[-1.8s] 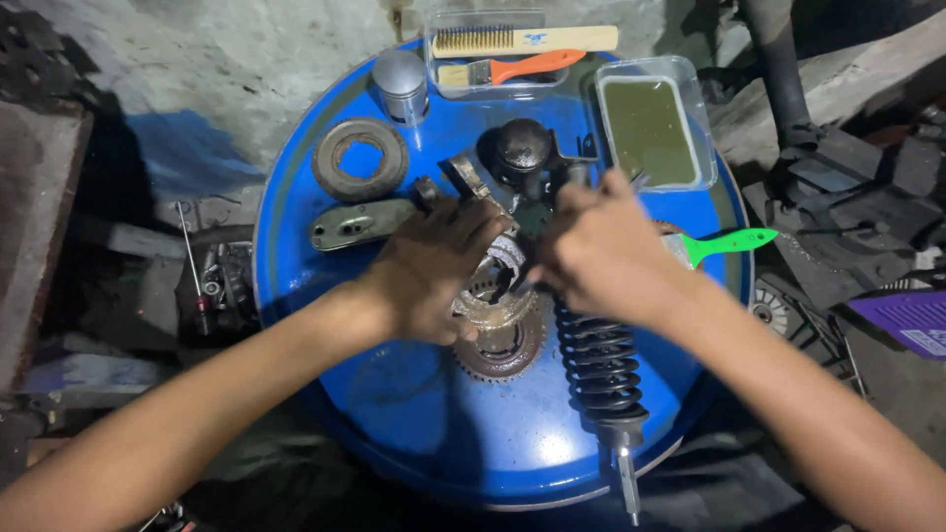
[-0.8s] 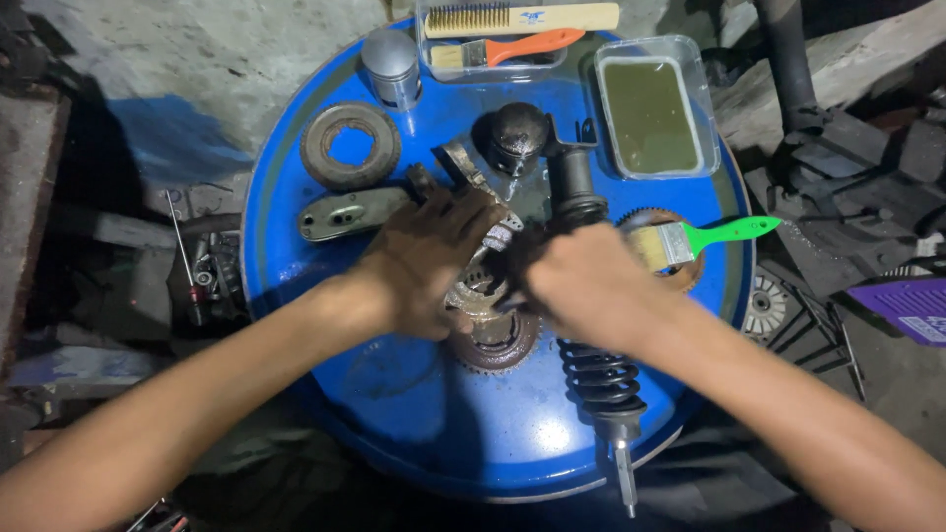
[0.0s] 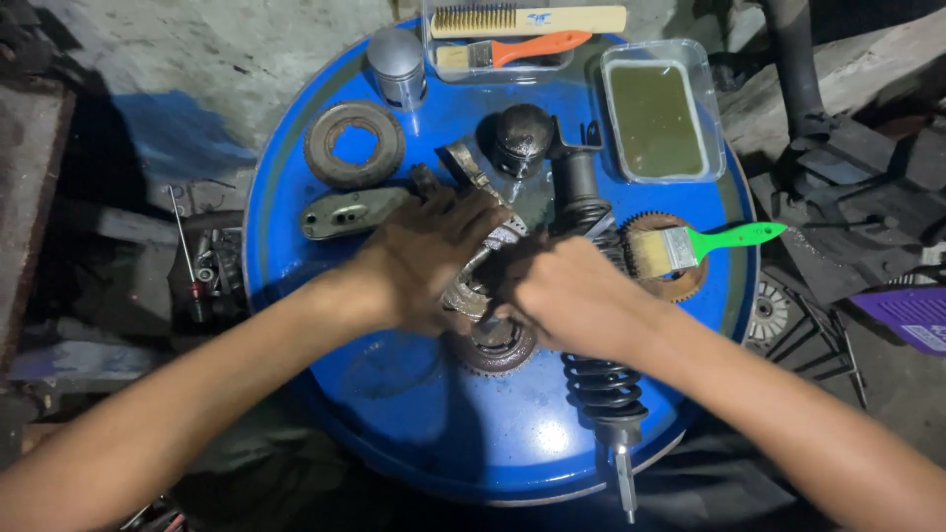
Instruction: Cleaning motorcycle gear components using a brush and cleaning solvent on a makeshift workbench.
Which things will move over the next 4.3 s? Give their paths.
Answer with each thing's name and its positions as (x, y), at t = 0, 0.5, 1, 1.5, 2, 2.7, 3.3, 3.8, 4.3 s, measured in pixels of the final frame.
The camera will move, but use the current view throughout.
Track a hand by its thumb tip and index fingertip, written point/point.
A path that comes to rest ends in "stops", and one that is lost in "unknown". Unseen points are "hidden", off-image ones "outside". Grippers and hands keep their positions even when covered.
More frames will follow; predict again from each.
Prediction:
small black scrubbing brush: (547, 272) (561, 258) (531, 272) (577, 243) (545, 272) (561, 254) (553, 243) (572, 246) (573, 279)
left hand: (483, 353)/(497, 209) (444, 333)/(500, 216) (442, 333)/(503, 216) (463, 356)/(495, 219) (447, 332)/(500, 220) (446, 334)/(496, 218) (451, 347)/(492, 218) (446, 336)/(494, 218) (449, 339)/(492, 216)
right hand: (537, 321)/(531, 313) (550, 314)/(549, 306) (493, 313)/(504, 319) (557, 285)/(553, 283) (511, 304)/(510, 305) (539, 299)/(541, 296) (533, 296)/(534, 289) (558, 300)/(563, 290) (552, 324)/(549, 311)

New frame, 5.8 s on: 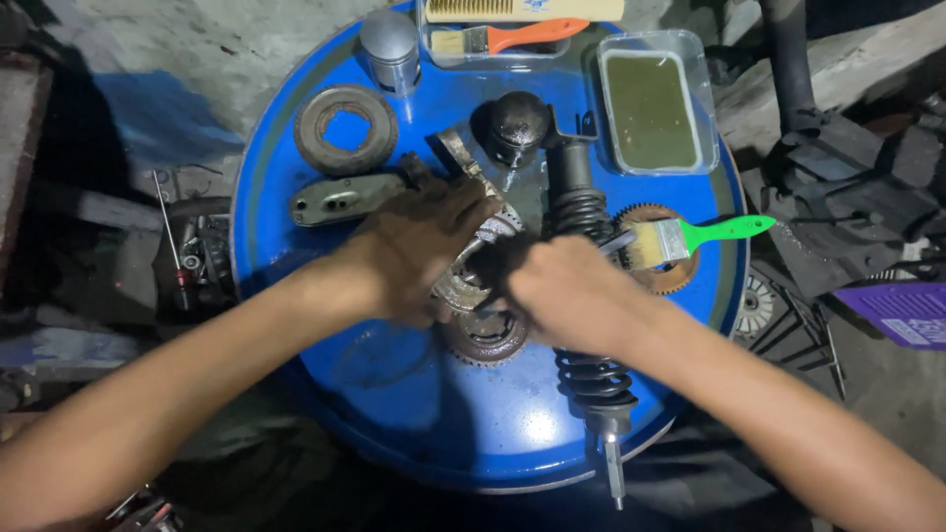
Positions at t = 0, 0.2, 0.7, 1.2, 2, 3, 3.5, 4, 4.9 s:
small black scrubbing brush: (556, 272) (552, 273) (557, 276) (543, 287) (560, 271) (588, 228) (577, 221) (680, 114) (664, 148)
left hand: (443, 333)/(490, 201) (439, 323)/(501, 205) (438, 320)/(512, 225) (442, 319)/(516, 227) (435, 315)/(512, 223) (433, 315)/(503, 227) (431, 322)/(502, 226) (446, 311)/(491, 177) (444, 246)/(466, 211)
right hand: (532, 313)/(530, 306) (529, 316)/(527, 307) (530, 322)/(533, 310) (511, 315)/(511, 317) (534, 314)/(536, 308) (554, 273)/(572, 266) (561, 260)/(562, 250) (642, 136)/(639, 128) (660, 175)/(629, 162)

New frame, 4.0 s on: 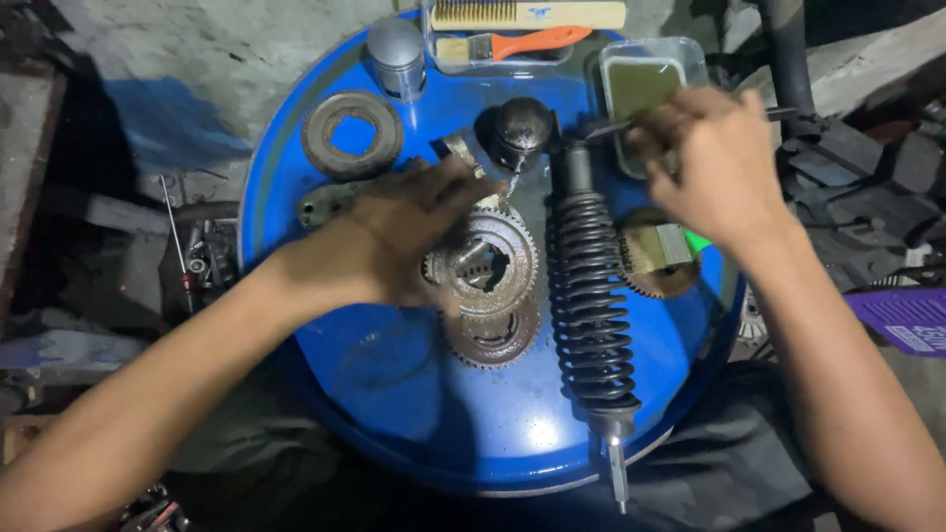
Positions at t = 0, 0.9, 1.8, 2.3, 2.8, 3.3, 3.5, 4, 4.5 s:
small black scrubbing brush: (683, 121) (668, 154) (596, 219) (557, 257) (566, 233) (562, 237) (577, 237) (558, 220) (561, 211)
left hand: (451, 314)/(497, 182) (450, 249)/(472, 215) (451, 257)/(481, 200) (459, 323)/(513, 204) (437, 326)/(496, 218) (456, 331)/(502, 217) (460, 330)/(505, 214) (465, 328)/(489, 219) (460, 327)/(505, 212)
right hand: (646, 143)/(642, 135) (664, 181)/(632, 167) (576, 268)/(557, 254) (527, 286)/(526, 299) (534, 280)/(547, 272) (531, 273)/(539, 256) (532, 272)/(555, 263) (528, 258)/(544, 242) (539, 252)/(566, 224)

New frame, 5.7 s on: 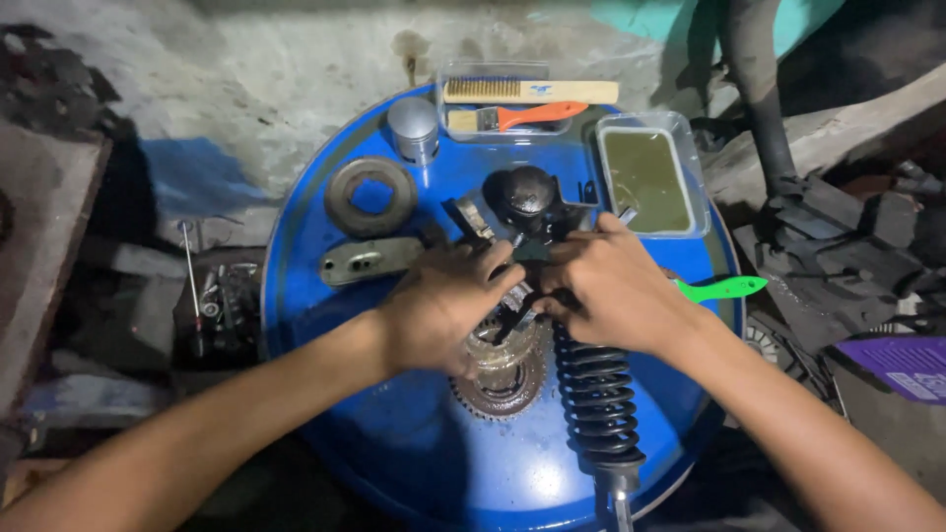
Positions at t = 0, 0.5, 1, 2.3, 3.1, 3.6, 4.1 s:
small black scrubbing brush: (565, 273) (564, 295) (570, 295) (573, 295) (564, 300) (572, 291) (588, 282)
right hand: (540, 308)/(547, 298) (538, 344)/(548, 338) (541, 354)/(557, 347) (558, 347)/(566, 334) (558, 358)/(561, 337) (550, 338)/(554, 333) (562, 327)/(575, 319)

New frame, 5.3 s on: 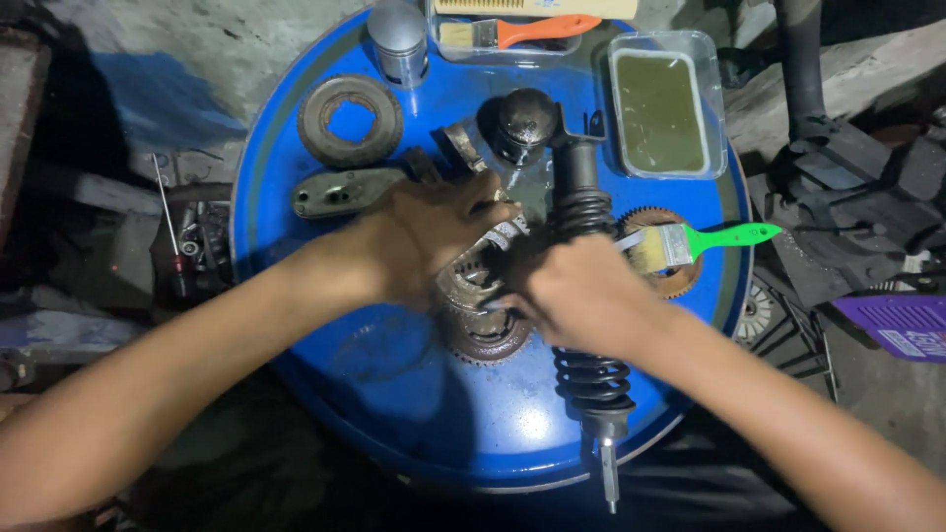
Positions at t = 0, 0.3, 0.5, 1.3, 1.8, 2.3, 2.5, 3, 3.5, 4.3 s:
small black scrubbing brush: (562, 272) (550, 262) (550, 255) (557, 275) (536, 270) (591, 253) (582, 254) (567, 256) stops
right hand: (516, 299)/(542, 306) (507, 306)/(536, 301) (512, 303)/(533, 296) (530, 313)/(534, 300) (501, 313)/(514, 307) (562, 296)/(573, 290) (552, 302)/(569, 294) (534, 312)/(543, 304) (535, 304)/(549, 296) (543, 315)/(547, 303)

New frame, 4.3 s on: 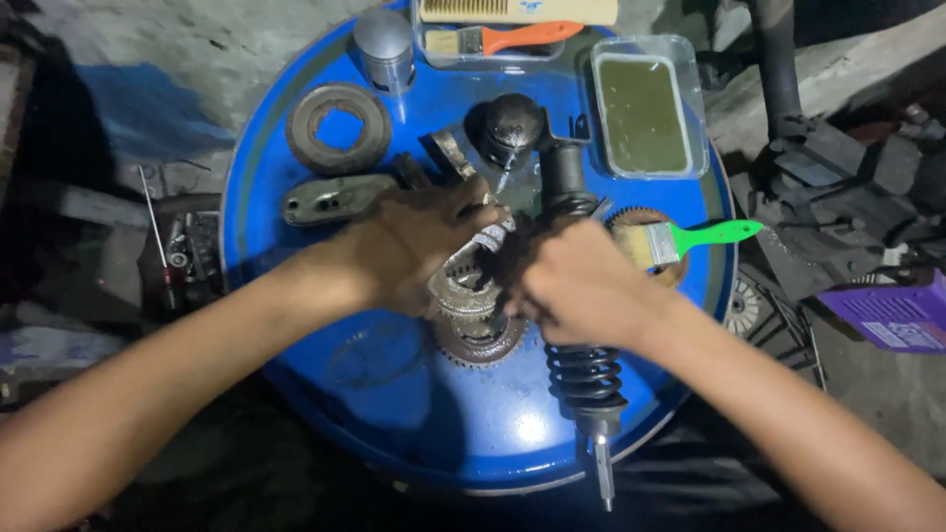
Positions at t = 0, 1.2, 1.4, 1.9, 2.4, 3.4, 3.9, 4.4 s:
small black scrubbing brush: (551, 257) (563, 227) (544, 241) (628, 167) (705, 123) (695, 137) (708, 141) (545, 255)
left hand: (419, 313)/(494, 216) (423, 311)/(502, 218) (424, 307)/(503, 215) (424, 313)/(506, 214) (481, 333)/(500, 214) (455, 341)/(525, 218) (446, 325)/(521, 211) (436, 298)/(516, 222)
right hand: (535, 318)/(538, 305) (526, 270)/(538, 265) (495, 286)/(525, 282) (574, 191)/(585, 191) (699, 143)/(679, 124) (691, 148)/(670, 126) (663, 151)/(671, 140) (544, 299)/(519, 319)

